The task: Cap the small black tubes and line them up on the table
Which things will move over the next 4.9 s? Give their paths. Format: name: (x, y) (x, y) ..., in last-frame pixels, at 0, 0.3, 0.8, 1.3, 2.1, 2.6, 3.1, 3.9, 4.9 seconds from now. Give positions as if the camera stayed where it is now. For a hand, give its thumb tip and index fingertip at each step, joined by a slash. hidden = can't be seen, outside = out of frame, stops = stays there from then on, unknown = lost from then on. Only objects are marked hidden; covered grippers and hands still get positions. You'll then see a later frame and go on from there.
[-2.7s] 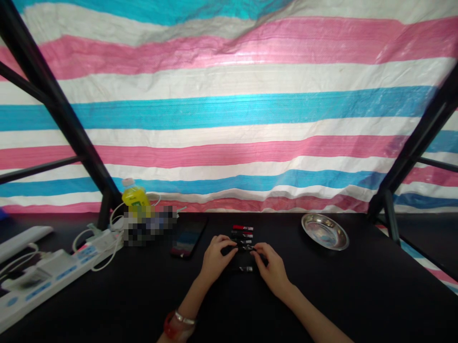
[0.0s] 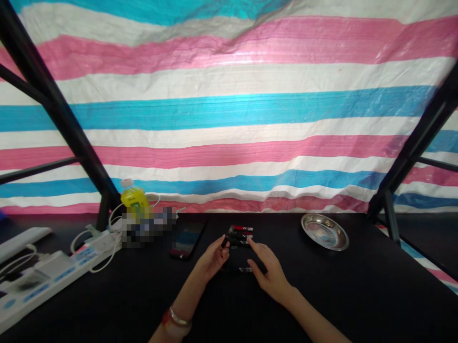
black marker tube: (226, 239) (227, 237) (237, 243) (237, 245) (242, 251) (244, 249) (240, 253) (238, 260) (238, 263)
left hand: (227, 236)/(227, 240) (227, 236)/(226, 239) (233, 241)/(233, 244) (234, 245)/(235, 242) (239, 247)/(239, 246) (234, 248)/(234, 247) (231, 253)/(230, 253) (229, 260)/(228, 260) (227, 263)/(226, 263)
right hand: (252, 261)/(248, 239) (255, 258)/(251, 239) (254, 257)/(252, 238) (253, 258)/(250, 239) (254, 258)/(249, 251) (257, 254)/(252, 248) (253, 254)/(250, 252) (250, 262)/(246, 259) (252, 260)/(249, 261)

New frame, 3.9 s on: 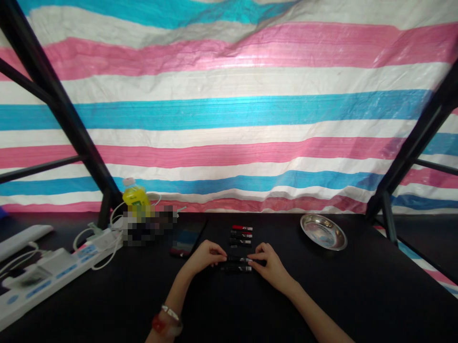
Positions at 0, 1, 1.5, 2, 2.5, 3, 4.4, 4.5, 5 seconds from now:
left hand: (228, 259)/(228, 259) (227, 261)/(226, 262) (228, 260)/(225, 262) (228, 245)/(225, 243) (232, 247)/(231, 246) (233, 249)/(233, 248) (237, 246)/(238, 246) stops
right hand: (249, 261)/(245, 258) (251, 259)/(249, 260) (250, 260)/(249, 262) (254, 245)/(254, 240) (251, 247)/(250, 245) stops

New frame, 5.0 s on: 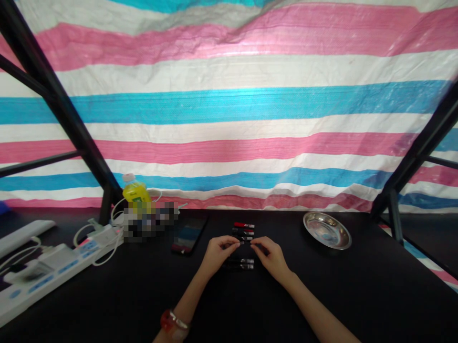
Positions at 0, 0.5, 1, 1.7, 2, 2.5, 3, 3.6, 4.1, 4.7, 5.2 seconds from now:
black marker tube: (244, 242) (245, 245) (244, 245) (242, 240) (240, 243) (240, 237) (240, 237) (240, 239) (241, 240) (230, 230) (232, 233)
left hand: (240, 244)/(240, 245) (242, 248)/(242, 247) (245, 249)/(244, 243) (235, 246)/(239, 239) (235, 247)/(238, 243) (235, 241)/(236, 238) (235, 241)/(236, 237) (237, 243)/(238, 239) (240, 245)/(240, 241) (230, 234)/(229, 233) (233, 236)/(231, 235)
right hand: (253, 246)/(250, 245) (252, 248)/(248, 246) (250, 250)/(244, 244) (255, 244)/(250, 239) (256, 243)/(251, 238) (258, 241)/(253, 236) (259, 240)/(254, 236) (260, 240)/(253, 234) (259, 244)/(253, 230) stops

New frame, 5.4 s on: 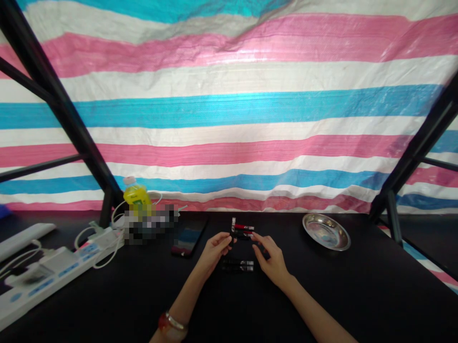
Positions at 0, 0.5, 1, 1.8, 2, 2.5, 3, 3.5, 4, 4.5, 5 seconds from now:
black marker tube: (232, 234) (233, 235) (240, 244) (241, 244) (242, 246) (242, 250) stops
left hand: (233, 238)/(232, 237) (234, 238)/(233, 238) (239, 248)/(239, 245) (234, 249)/(233, 246) (232, 250)/(233, 247) (231, 252)/(232, 249) (230, 252)/(231, 250) (230, 253)/(230, 251) (229, 252)/(228, 251) (229, 238)/(225, 238) (233, 240)/(231, 238)
right hand: (256, 248)/(252, 233) (256, 247)/(251, 233) (254, 248)/(251, 233) (255, 243)/(253, 241) (254, 245)/(253, 245) (255, 250)/(252, 249) (255, 251)/(253, 250) (255, 252)/(253, 252) (256, 250)/(253, 251) (256, 242)/(254, 238) (249, 241)/(246, 238)

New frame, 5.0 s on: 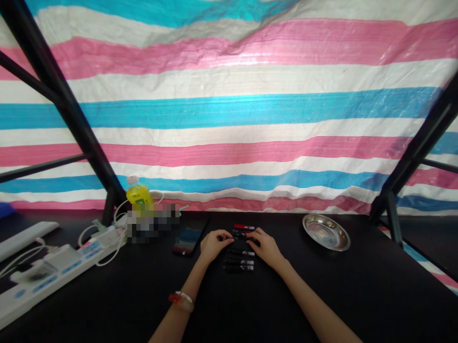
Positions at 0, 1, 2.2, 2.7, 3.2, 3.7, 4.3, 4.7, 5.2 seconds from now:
left hand: (234, 239)/(232, 238) (234, 241)/(235, 238) (236, 239)/(238, 235) (239, 240)/(244, 237) (238, 238)/(242, 236) (239, 238)/(242, 237) (242, 239)/(243, 237) (244, 243)/(245, 235) (235, 240)/(238, 232)

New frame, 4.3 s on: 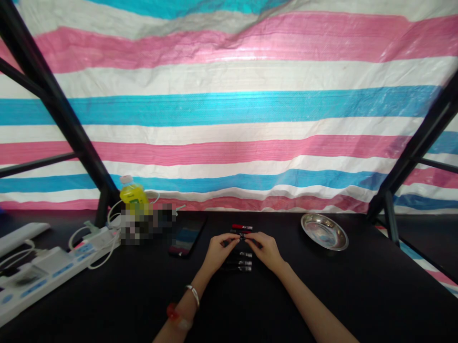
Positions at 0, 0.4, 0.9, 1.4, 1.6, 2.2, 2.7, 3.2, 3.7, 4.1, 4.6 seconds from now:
black marker tube: (242, 236) (242, 240) (240, 235) (239, 238) (238, 238) (235, 237) (237, 231) (235, 232) (236, 231) (236, 234) (235, 229)
left hand: (239, 240)/(240, 238) (241, 244)/(242, 235) (232, 240)/(235, 232) (232, 242)/(234, 238) (231, 241)/(232, 238) (230, 242)/(230, 238) (230, 237)/(229, 234) (230, 237)/(228, 233) (229, 237)/(228, 233) (232, 240)/(230, 235) (230, 234)/(228, 231)
right hand: (248, 241)/(244, 238) (247, 241)/(244, 239) (253, 234)/(250, 233) (253, 234)/(251, 233) (252, 235)/(250, 233) (253, 234)/(250, 232) (254, 233)/(251, 231) (253, 234)/(250, 231) (254, 233)/(250, 231) (255, 233)/(250, 228) (253, 238)/(247, 224)

